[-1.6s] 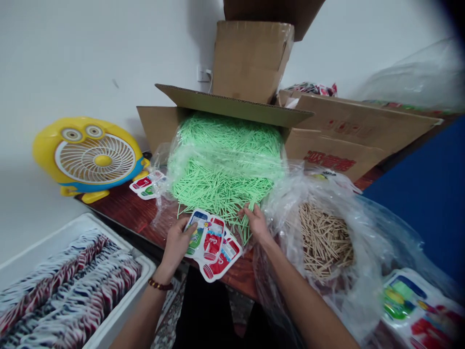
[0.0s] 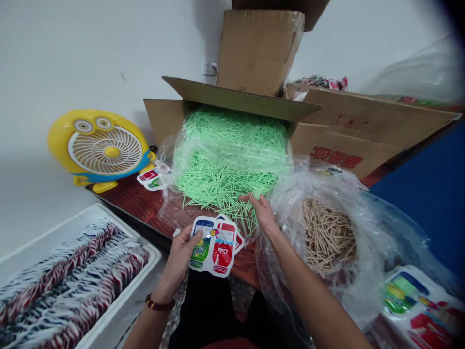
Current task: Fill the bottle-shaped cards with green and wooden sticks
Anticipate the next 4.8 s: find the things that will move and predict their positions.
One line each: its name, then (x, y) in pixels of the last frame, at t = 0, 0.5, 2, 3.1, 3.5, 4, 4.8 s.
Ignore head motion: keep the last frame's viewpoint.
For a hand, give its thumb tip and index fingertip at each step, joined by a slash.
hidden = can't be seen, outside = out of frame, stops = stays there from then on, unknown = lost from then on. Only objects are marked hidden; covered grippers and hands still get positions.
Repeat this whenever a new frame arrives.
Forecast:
bottle-shaped Sprite and Cola card: (213, 246) (214, 248) (230, 266) (245, 286) (245, 270) (244, 258) (245, 254)
bunch of green sticks: (255, 196) (249, 209) (251, 217) (260, 230) (250, 234) (238, 245) (237, 241)
left hand: (206, 233)/(206, 227) (206, 233)/(207, 227) (227, 240)/(226, 238) (239, 249)/(234, 265) (238, 244)/(237, 247) (238, 237)/(240, 238) (243, 248)/(243, 241)
right hand: (250, 197)/(244, 198) (247, 208)/(242, 207) (248, 211)/(247, 211) (261, 226)/(250, 219) (256, 228)/(248, 212) (248, 248)/(238, 223) (253, 239)/(253, 242)

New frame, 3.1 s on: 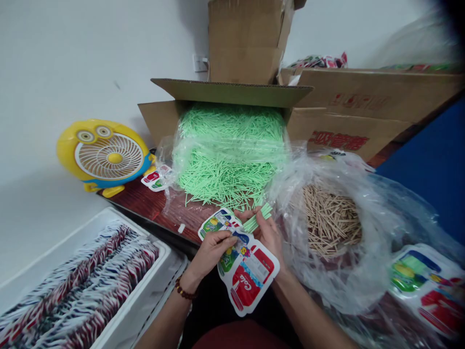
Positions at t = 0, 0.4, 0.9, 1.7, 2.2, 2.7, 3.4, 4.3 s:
bottle-shaped Sprite and Cola card: (246, 270) (245, 257) (243, 246) (246, 242) (233, 251) (227, 253) (242, 254) (247, 255)
bunch of green sticks: (256, 218) (247, 222) (237, 234) (236, 230) (222, 240) (217, 241) (230, 238) (235, 239)
single green stick: hidden hidden hidden hidden hidden (227, 210) (237, 210) hidden
left hand: (237, 238)/(234, 252) (237, 232)/(237, 235) (236, 226)/(239, 227) (242, 236)/(243, 230) (225, 244)/(229, 242) (219, 244)/(224, 244) (232, 243)/(236, 242) (238, 244)/(243, 240)
right hand: (257, 213)/(247, 209) (251, 215)/(244, 202) (246, 235)/(236, 213) (251, 228)/(253, 230) (242, 206)/(239, 208) (228, 214)/(227, 217) (239, 205)/(241, 199) (243, 220)/(235, 226)

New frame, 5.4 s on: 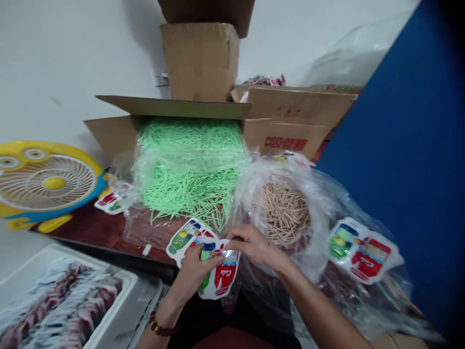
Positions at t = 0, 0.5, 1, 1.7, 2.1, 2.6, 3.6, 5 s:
bottle-shaped Sprite and Cola card: (219, 269) (244, 273) (253, 279) (245, 278) (242, 278) (241, 279) (236, 277) (258, 278)
bunch of green sticks: (206, 256) (232, 257) (242, 262) (233, 261) (230, 261) (229, 263) (223, 261) (244, 256)
bunch of wooden sticks: hidden hidden hidden (287, 218) (292, 221) (283, 223) (299, 210) (299, 223)
left hand: (225, 256)/(222, 252) (254, 264)/(249, 261) (262, 269)/(258, 271) (253, 267)/(247, 267) (249, 266)/(244, 267) (248, 266)/(242, 269) (242, 264)/(239, 263) (263, 266)/(261, 265)
right hand: (225, 245)/(228, 250) (254, 251)/(255, 256) (278, 239)/(276, 243) (283, 231)/(280, 228) (293, 233)/(288, 212) (283, 233)/(279, 231) (294, 216)/(291, 217) (302, 217)/(299, 215)

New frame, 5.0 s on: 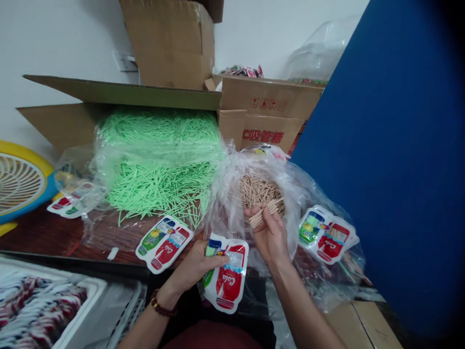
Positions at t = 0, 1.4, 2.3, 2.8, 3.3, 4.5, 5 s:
bottle-shaped Sprite and Cola card: (224, 272) (220, 259) (215, 249) (212, 240) (216, 240) (325, 233) (325, 235)
bunch of green sticks: (211, 252) (208, 242) (206, 236) (204, 234) (206, 231) (312, 218) (311, 223)
bunch of wooden sticks: (263, 214) (241, 226) (228, 240) (226, 232) (230, 228) (337, 231) (337, 233)
left hand: (229, 259)/(229, 258) (228, 249)/(229, 242) (225, 241)/(224, 239) (218, 236)/(214, 227) (218, 233)/(214, 227) (241, 242)/(245, 239) unknown
right hand: (265, 209)/(264, 207) (236, 227)/(232, 220) (234, 225)/(230, 231) (224, 239)/(223, 224) (223, 240)/(222, 229) (334, 231)/(334, 230) (339, 232)/(361, 233)

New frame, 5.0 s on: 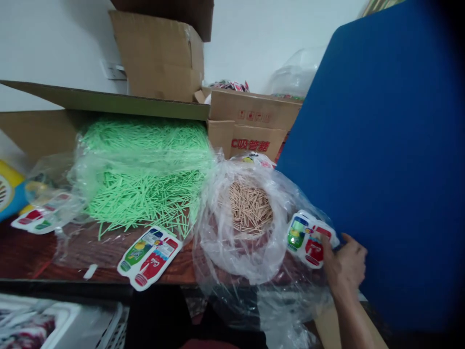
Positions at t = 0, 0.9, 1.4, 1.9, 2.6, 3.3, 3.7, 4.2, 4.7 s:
bottle-shaped Sprite and Cola card: (310, 238) (295, 232) stops
bottle-shaped Sprite and Cola card: (150, 257) (148, 258) (151, 257) (152, 256) (139, 252) (135, 255) (133, 256) (134, 256) (140, 259)
bunch of green sticks: hidden (172, 195) (175, 198) (177, 201) (175, 206) (174, 207) (175, 205) (172, 210) (162, 215)
right hand: (321, 235)/(340, 234) (164, 216)/(168, 207) (173, 206)/(172, 208) (177, 203)/(174, 205) (180, 218)/(175, 217) (168, 210)/(170, 211) (169, 208)/(170, 209) (168, 211)/(170, 211) (157, 221)/(160, 223)

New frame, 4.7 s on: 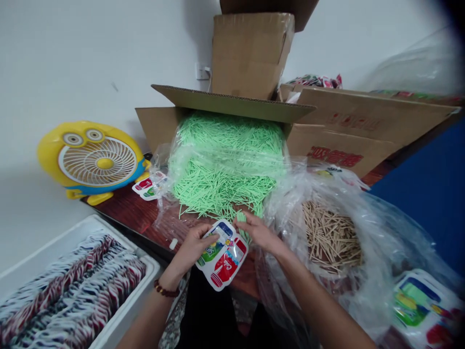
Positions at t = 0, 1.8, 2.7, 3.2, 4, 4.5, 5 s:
bottle-shaped Sprite and Cola card: (221, 254) (250, 302) (249, 297) (254, 279) (255, 263) stops
bunch of green sticks: (240, 216) (274, 245) (267, 249) (243, 254) (247, 251) stops
left hand: (222, 237)/(219, 237) (236, 266)/(228, 283) (238, 264)/(237, 271) (240, 252)/(242, 251) (246, 251)/(245, 252) (245, 249)/(240, 253) (246, 253)/(243, 253)
right hand: (236, 221)/(237, 223) (279, 235)/(273, 232) (260, 248)/(257, 241) (269, 261)/(256, 233) (260, 250)/(250, 233) (261, 247)/(258, 247) (262, 246)/(261, 249)

